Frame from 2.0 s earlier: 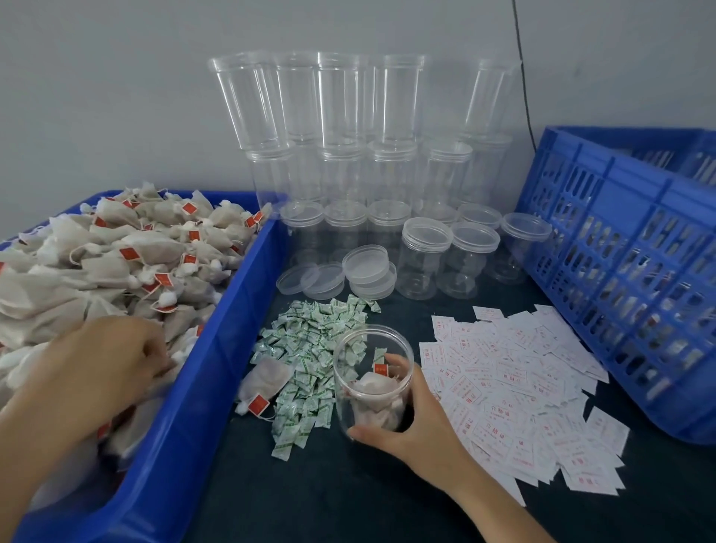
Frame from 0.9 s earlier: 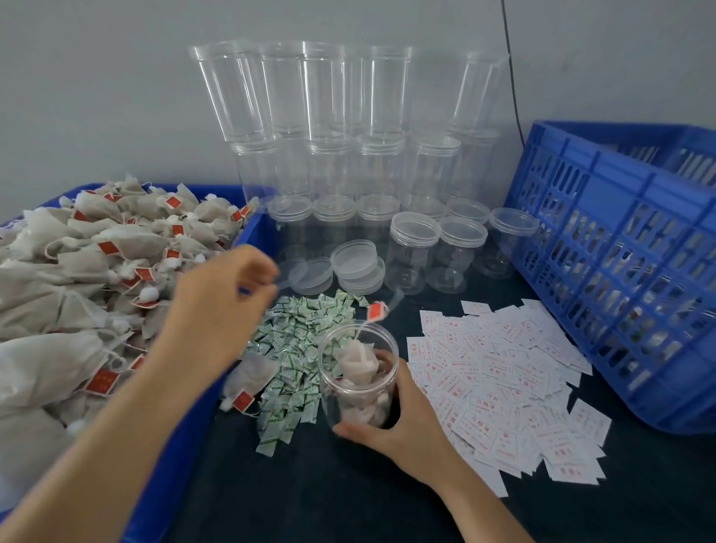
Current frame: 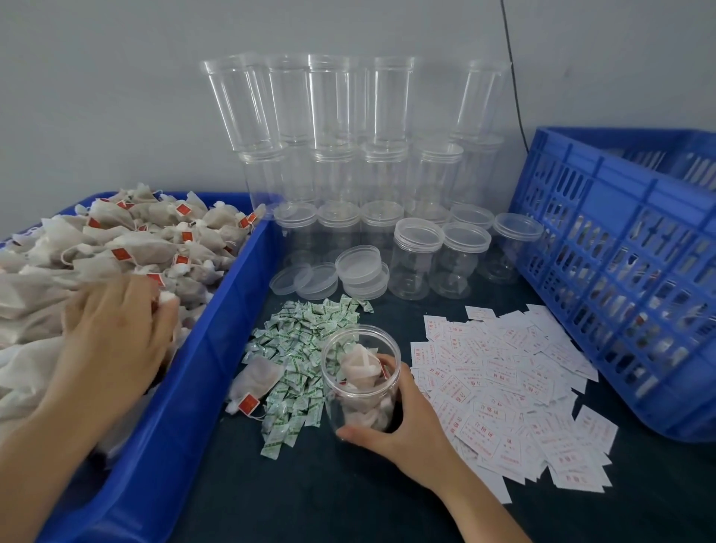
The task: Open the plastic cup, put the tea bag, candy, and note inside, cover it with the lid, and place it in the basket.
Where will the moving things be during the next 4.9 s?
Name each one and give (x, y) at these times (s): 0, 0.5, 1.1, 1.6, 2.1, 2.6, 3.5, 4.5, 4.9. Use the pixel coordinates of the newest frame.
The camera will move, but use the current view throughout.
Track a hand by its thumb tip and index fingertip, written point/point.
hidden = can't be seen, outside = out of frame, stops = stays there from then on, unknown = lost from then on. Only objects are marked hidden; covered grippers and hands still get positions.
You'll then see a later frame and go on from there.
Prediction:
clear plastic cup: (360, 381) (362, 382) (361, 383) (362, 386) (360, 384) (361, 385) (360, 384) (360, 384) (496, 297)
white tea bag with red tag: (166, 305) (329, 323) (359, 373) stops
small green candy packet: hidden hidden hidden hidden (392, 332) (350, 370) stops
white paper note with red print: hidden hidden hidden (436, 472) (436, 472) (436, 472) (406, 528) (367, 384) (367, 384)
left hand: (172, 317)/(160, 313) (326, 291)/(332, 297) (404, 413)/(346, 322) (395, 403)/(353, 334) (398, 394)/(350, 335) (398, 394)/(348, 336) (396, 393)/(345, 336) (402, 393)/(350, 339) (539, 341)/(484, 253)
right hand: (337, 433)/(368, 356) (335, 434)/(365, 357) (356, 399)/(375, 343) (411, 352)/(388, 328) (391, 336)/(394, 335) (427, 353)/(423, 334) (411, 542)/(409, 529) (388, 341)/(375, 340) (459, 322)/(469, 244)

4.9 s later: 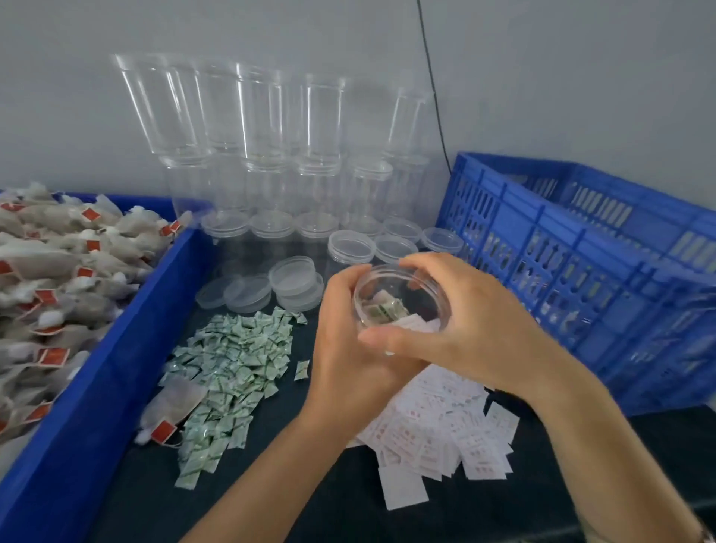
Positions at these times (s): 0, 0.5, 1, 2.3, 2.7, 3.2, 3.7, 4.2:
clear plastic cup: (401, 313) (666, 156) (625, 240) (671, 261) (651, 265) hidden hidden hidden
clear plastic cup: (350, 260) (350, 260) (350, 260) (350, 260) (350, 260) (347, 273) (347, 275) (321, 354)
translucent round lid: (351, 244) (351, 244) (351, 244) (351, 244) (351, 244) (349, 244) (344, 241) (319, 305)
left hand: (439, 352)/(393, 272) (623, 206)/(591, 163) (592, 264)/(623, 229) (569, 273)/(581, 227) (505, 274)/(511, 234) (328, 251)/(324, 231) (331, 281)/(340, 251) (355, 360)/(321, 308)
right hand: (365, 339)/(384, 262) (646, 97)/(710, 76) (579, 234)/(609, 253) (629, 217)/(645, 256) (586, 176)/(616, 199) (353, 256)/(372, 246) (325, 251)/(357, 228) (289, 333)/(326, 301)

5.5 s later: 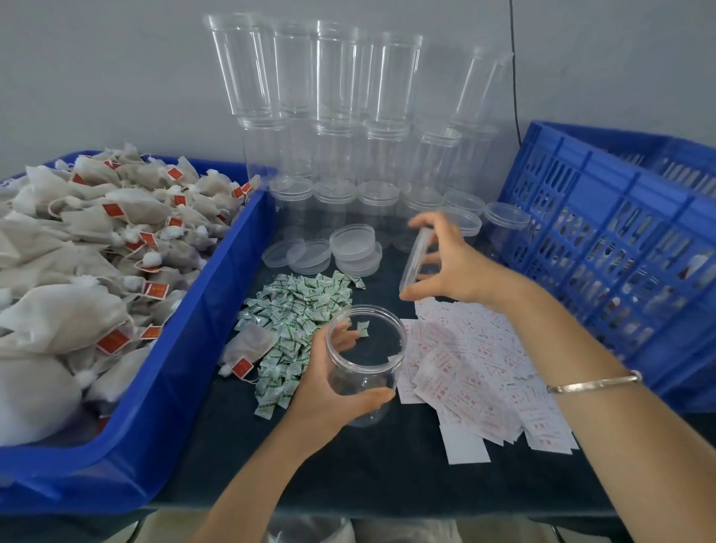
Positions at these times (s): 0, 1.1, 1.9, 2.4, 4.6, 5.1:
clear plastic cup: (365, 367) (367, 358) (336, 360) stops
translucent round lid: (416, 261) (403, 280) stops
left hand: (392, 398)/(354, 324) (394, 411)/(357, 328) (186, 284)/(191, 273) (143, 277)/(135, 256) unknown
right hand: (399, 301)/(406, 228) (392, 310)/(377, 301) (299, 409)/(348, 328) (301, 409)/(349, 329) (302, 410)/(355, 328) (302, 412)/(343, 338)

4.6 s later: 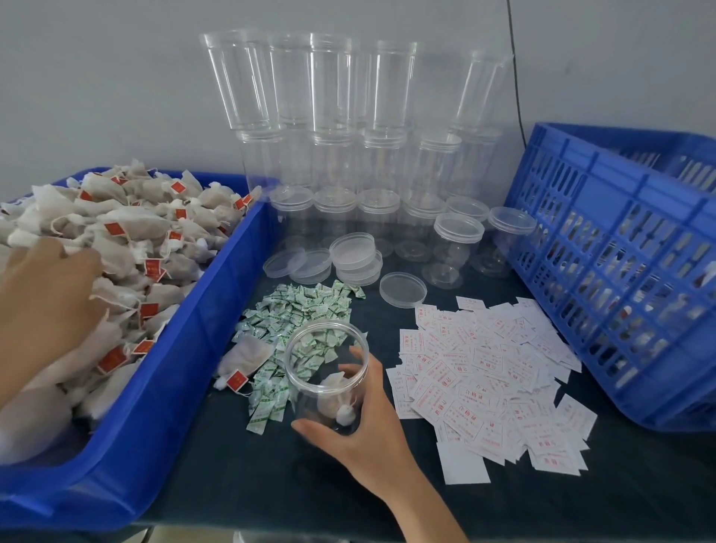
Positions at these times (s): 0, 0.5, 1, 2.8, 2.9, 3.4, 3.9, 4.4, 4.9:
white tea bag with red tag: hidden (322, 342) (320, 400) stops
white tea bag with red tag: hidden hidden hidden (163, 270) (244, 287) (324, 366) stops
white tea bag with red tag: hidden hidden hidden hidden hidden hidden (152, 310) (339, 335) (339, 335)

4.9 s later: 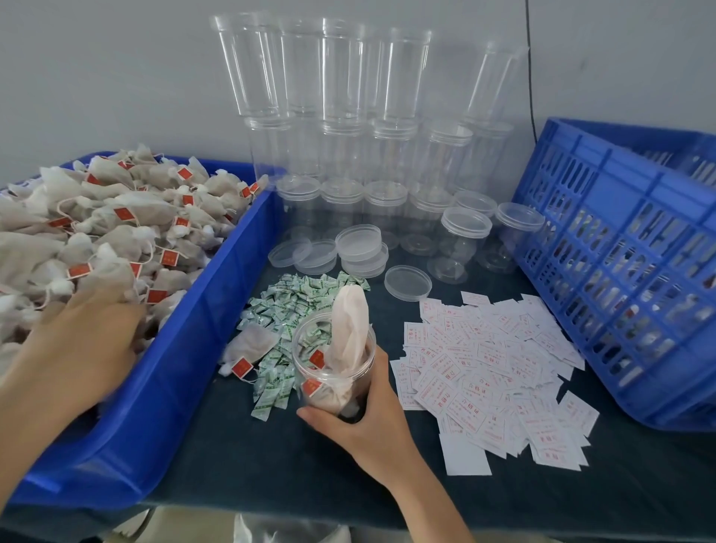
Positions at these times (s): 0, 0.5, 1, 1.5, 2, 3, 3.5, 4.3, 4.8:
clear plastic cup: (333, 366) (333, 365) (336, 367) (340, 368) (338, 372) (375, 361) (378, 363) (393, 396) (396, 392)
white tea bag with red tag: (349, 326) (349, 326) (349, 326) (352, 343) (344, 345) (392, 347) (392, 347) hidden hidden
white tea bag with red tag: hidden (162, 274) (339, 333) (345, 368) (340, 365) (355, 357) (355, 357) hidden hidden
white paper note with red print: (464, 455) (464, 455) (464, 455) (464, 455) (464, 455) (464, 455) (453, 464) (390, 402) (394, 387)
left hand: (101, 362)/(105, 351) (147, 232)/(138, 236) (340, 287)/(345, 280) (331, 354)/(348, 364) (329, 340)/(359, 342) (411, 386)/(364, 313) (415, 395)/(371, 318) (430, 436)/(389, 346) (435, 430)/(394, 341)
right hand: (298, 413)/(348, 332) (297, 413)/(347, 332) (298, 415)/(343, 337) (321, 386)/(342, 336) (365, 345)/(356, 329) (421, 363)/(434, 326) (416, 493)/(455, 461) (387, 386)/(394, 394) (398, 342)/(421, 329)

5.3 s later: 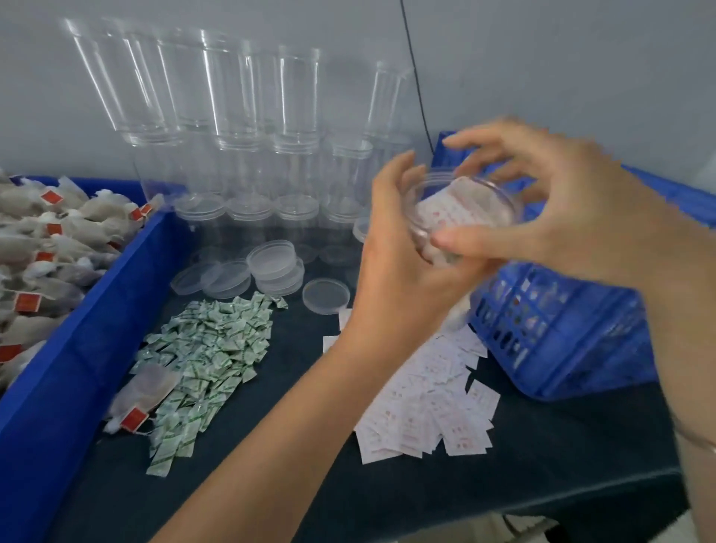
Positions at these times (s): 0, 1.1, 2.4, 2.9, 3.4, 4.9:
clear plastic cup: (459, 230) (597, 211) (582, 210) (582, 210) (582, 210) hidden
clear plastic cup: (370, 257) (370, 257) (370, 257) (368, 257) (310, 296) (284, 393)
translucent round lid: (361, 230) (361, 230) (361, 230) (370, 227) (316, 263) (266, 371)
left hand: (503, 255)/(420, 160) (547, 206)/(556, 183) (369, 217)/(362, 207) (353, 264)/(366, 234) (324, 320)/(291, 251) (312, 439)/(276, 368)
right hand: (440, 241)/(429, 140) (547, 202)/(566, 213) (388, 207)/(391, 197) (370, 229)/(381, 213) (306, 298)/(323, 252) (253, 423)/(276, 351)

